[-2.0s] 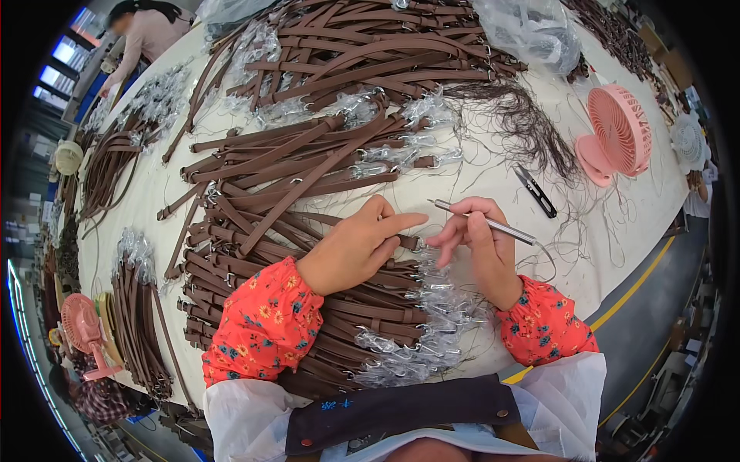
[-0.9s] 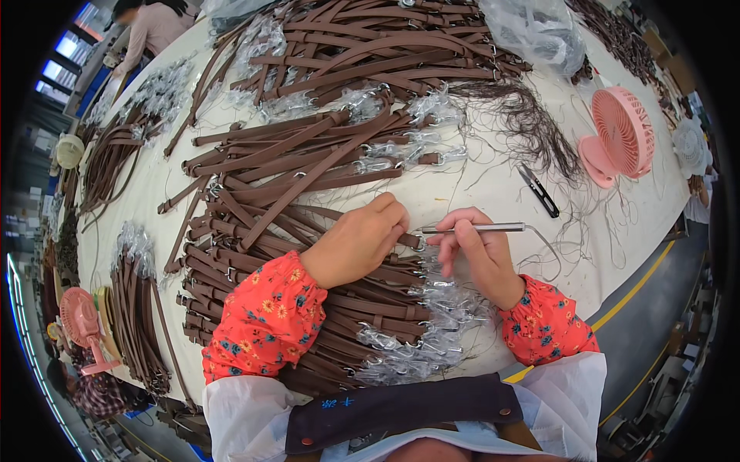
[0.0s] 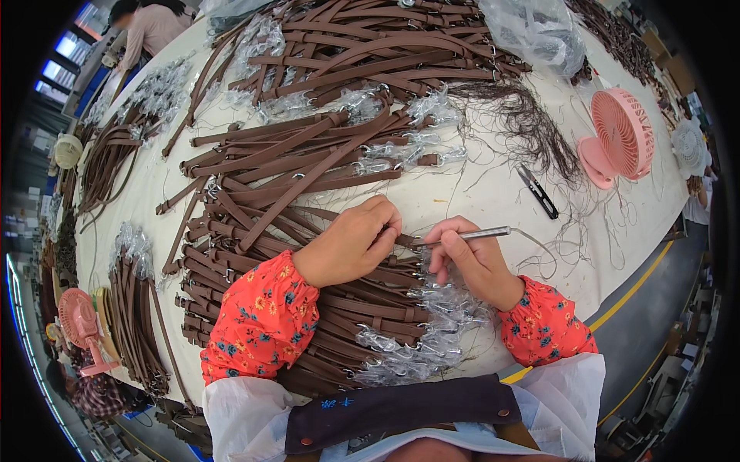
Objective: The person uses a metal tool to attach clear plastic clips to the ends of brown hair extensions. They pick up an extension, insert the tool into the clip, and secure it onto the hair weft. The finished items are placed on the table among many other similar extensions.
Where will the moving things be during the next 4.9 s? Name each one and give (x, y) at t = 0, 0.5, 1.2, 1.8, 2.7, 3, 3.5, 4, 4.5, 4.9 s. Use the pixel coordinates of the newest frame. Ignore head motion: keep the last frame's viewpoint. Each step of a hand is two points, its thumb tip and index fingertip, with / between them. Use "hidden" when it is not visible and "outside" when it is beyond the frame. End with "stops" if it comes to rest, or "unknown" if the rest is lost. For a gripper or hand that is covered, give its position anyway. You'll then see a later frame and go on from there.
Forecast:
silver pen-shaped metal tool with cord: hidden hidden (481, 221) (467, 231) (454, 249) (456, 253) (464, 241) (481, 219) (467, 234) (465, 234)
brown strap with wrapped clip: (404, 240) (404, 240) (402, 241) (404, 243) (389, 278) hidden hidden hidden hidden hidden
brown strap with wrapped clip: (388, 174) (388, 174) (388, 174) (388, 174) (388, 174) (391, 174) (410, 240) stops
left hand: (389, 235)/(391, 230) (388, 237)/(390, 231) (405, 248)/(407, 232) (396, 230)/(390, 227) (380, 278)/(383, 276) (376, 196)/(381, 180) (392, 253)/(390, 245) (408, 258)/(410, 249) (398, 239)/(395, 235) (398, 242)/(395, 238)

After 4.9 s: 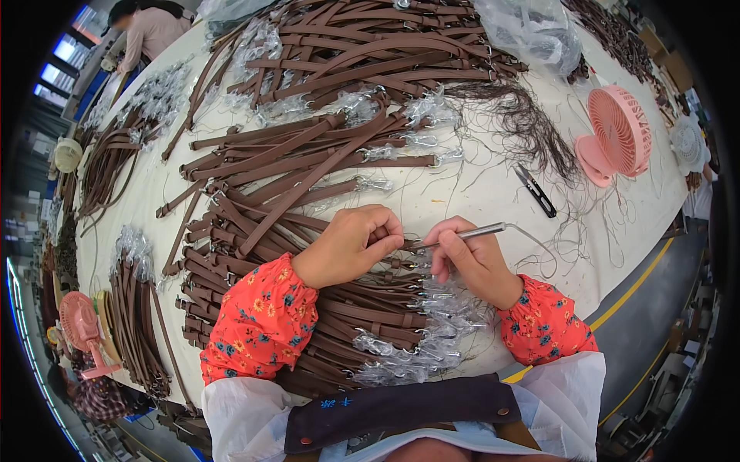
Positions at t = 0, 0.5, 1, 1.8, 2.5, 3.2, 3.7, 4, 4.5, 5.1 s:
left hand: (396, 243)/(393, 239) (398, 238)/(400, 231) (398, 242)/(397, 237) (393, 257)/(392, 245) (392, 248)/(391, 235) (395, 239)/(390, 229) (398, 251)/(392, 243) (393, 255)/(394, 236) (391, 244)/(390, 236) (393, 243)/(390, 231)
right hand: (444, 233)/(428, 244) (449, 230)/(431, 240) (446, 230)/(430, 239) (460, 228)/(440, 223) (458, 225)/(436, 225) (448, 229)/(429, 236) (448, 229)/(429, 235) (454, 227)/(433, 231) (448, 231)/(429, 238) (444, 232)/(427, 240)

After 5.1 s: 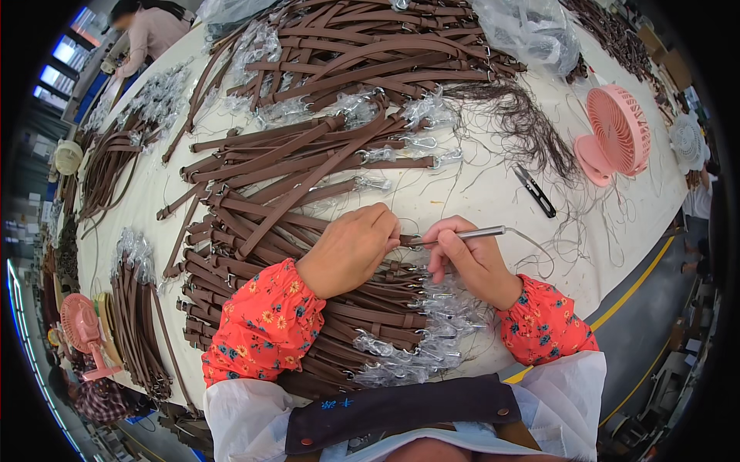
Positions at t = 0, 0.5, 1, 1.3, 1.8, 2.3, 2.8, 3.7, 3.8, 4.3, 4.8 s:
silver pen-shaped metal tool with cord: (461, 236) (461, 236) (450, 251) (458, 247) (459, 230) (466, 224) (468, 220) (461, 236) stops
brown strap with wrapped clip: (407, 240) (407, 241) (399, 274) hidden hidden hidden hidden hidden hidden hidden hidden
brown strap with wrapped clip: (345, 186) (345, 186) (345, 186) (375, 211) (402, 240) (407, 244) (407, 246) stops
left hand: (392, 244)/(390, 233) (392, 242)/(388, 232) (371, 242)/(374, 227) (369, 223)/(374, 206) (397, 250)/(404, 230) (395, 249)/(410, 242) (397, 258)/(409, 254) (391, 244)/(393, 237) (392, 244)/(392, 237) (393, 239)/(394, 229) (399, 240)/(395, 233)
right hand: (444, 233)/(426, 241) (443, 235)/(426, 241) (432, 256)/(418, 250) (441, 249)/(427, 239) (447, 232)/(430, 217) (457, 224)/(438, 209) (462, 218)/(439, 206) (445, 234)/(428, 244) (444, 235)/(428, 244) (448, 232)/(431, 242) (452, 231)/(434, 241)

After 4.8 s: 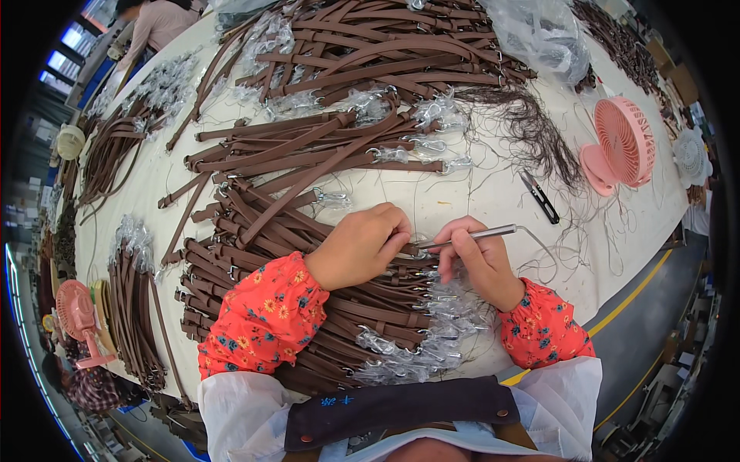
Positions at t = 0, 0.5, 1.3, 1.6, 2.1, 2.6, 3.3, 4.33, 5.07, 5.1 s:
silver pen-shaped metal tool with cord: (469, 236) (467, 234) (470, 240) (473, 235) (472, 233) (465, 239) (465, 236) (450, 258) (479, 247) (480, 247)
brown strap with wrapped clip: (409, 248) (408, 248) (407, 239) (405, 240) (411, 240) (411, 240) (407, 243) (404, 277) hidden hidden
brown strap with wrapped clip: (305, 198) (305, 198) (305, 198) (305, 198) (305, 198) (305, 198) (305, 198) (305, 198) (410, 232) (412, 234)
left hand: (404, 239)/(401, 231) (400, 238)/(396, 233) (396, 246)/(394, 237) (402, 252)/(405, 232) (399, 245)/(396, 236) (399, 239)/(392, 231) (398, 233)/(392, 226) (370, 260)/(369, 249) (390, 237)/(400, 218) (398, 243)/(409, 224)
right hand: (458, 232)/(439, 241) (453, 233)/(435, 240) (452, 237)/(444, 229) (458, 233)/(444, 217) (456, 232)/(438, 229) (446, 237)/(428, 241) (446, 233)/(429, 237) (431, 263)/(420, 253) (450, 244)/(443, 232) (452, 241)/(445, 229)

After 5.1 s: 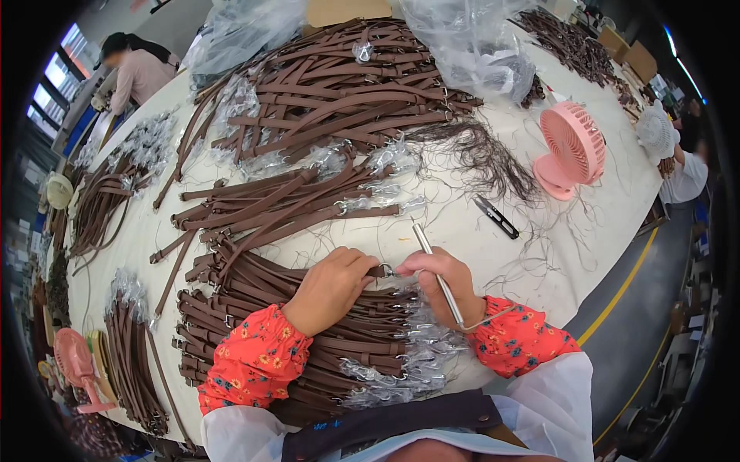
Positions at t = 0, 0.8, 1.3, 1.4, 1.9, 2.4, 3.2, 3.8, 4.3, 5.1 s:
silver pen-shaped metal tool with cord: (439, 274) (420, 270) (433, 262) (433, 262) (431, 264) (430, 264) (430, 265) (431, 265) (434, 259) (439, 256)
left hand: (368, 281)/(376, 262) (366, 288)/(367, 267) (368, 278)/(368, 272) (369, 275)/(366, 270) (369, 282)/(367, 276) (370, 286)/(368, 280) (370, 284)/(365, 278) (371, 292)/(366, 284) (369, 283)/(368, 271) (376, 288)/(381, 265)

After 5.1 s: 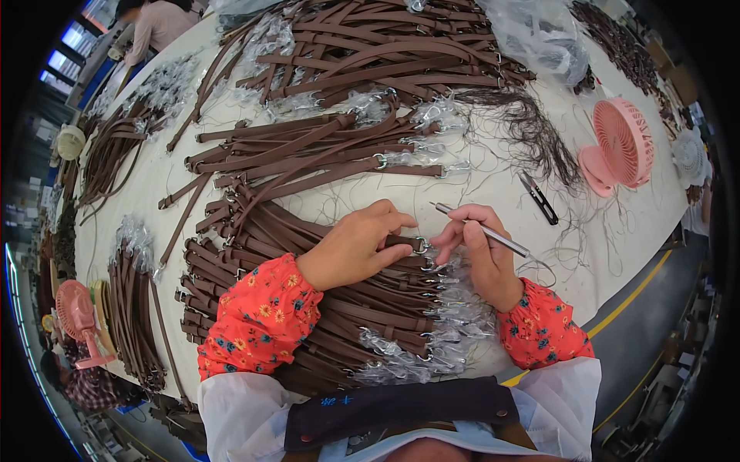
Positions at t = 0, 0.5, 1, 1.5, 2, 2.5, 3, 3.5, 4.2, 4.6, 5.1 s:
silver pen-shaped metal tool with cord: (481, 229) (479, 236) (467, 245) (467, 245) (468, 242) (468, 242) (454, 253) (452, 266) (476, 225) (472, 234) (471, 234)
brown strap with wrapped clip: (406, 243) (410, 252) (411, 250) (412, 250) (410, 251) (411, 251) (398, 280) hidden hidden hidden hidden
brown strap with wrapped clip: (367, 164) (367, 164) (367, 164) (367, 164) (367, 164) (367, 164) (367, 164) (385, 207) (419, 250) stops
left hand: (405, 253)/(414, 229) (406, 249)/(403, 241) (402, 242)/(397, 237) (401, 244)/(397, 240) (398, 244)/(394, 241) (397, 246)/(393, 242) (389, 277)/(387, 271) (367, 220)/(371, 206) (405, 255)/(411, 248) (395, 256)/(393, 250) (396, 269)/(394, 263)
right hand: (468, 227)/(449, 216) (466, 234)/(445, 231) (444, 247)/(429, 251) (443, 246)/(428, 250) (447, 241)/(431, 245) (446, 242)/(430, 245) (433, 256)/(424, 244) (430, 268)/(423, 256) (465, 220)/(443, 214) (455, 231)/(439, 241) (453, 229)/(436, 242)

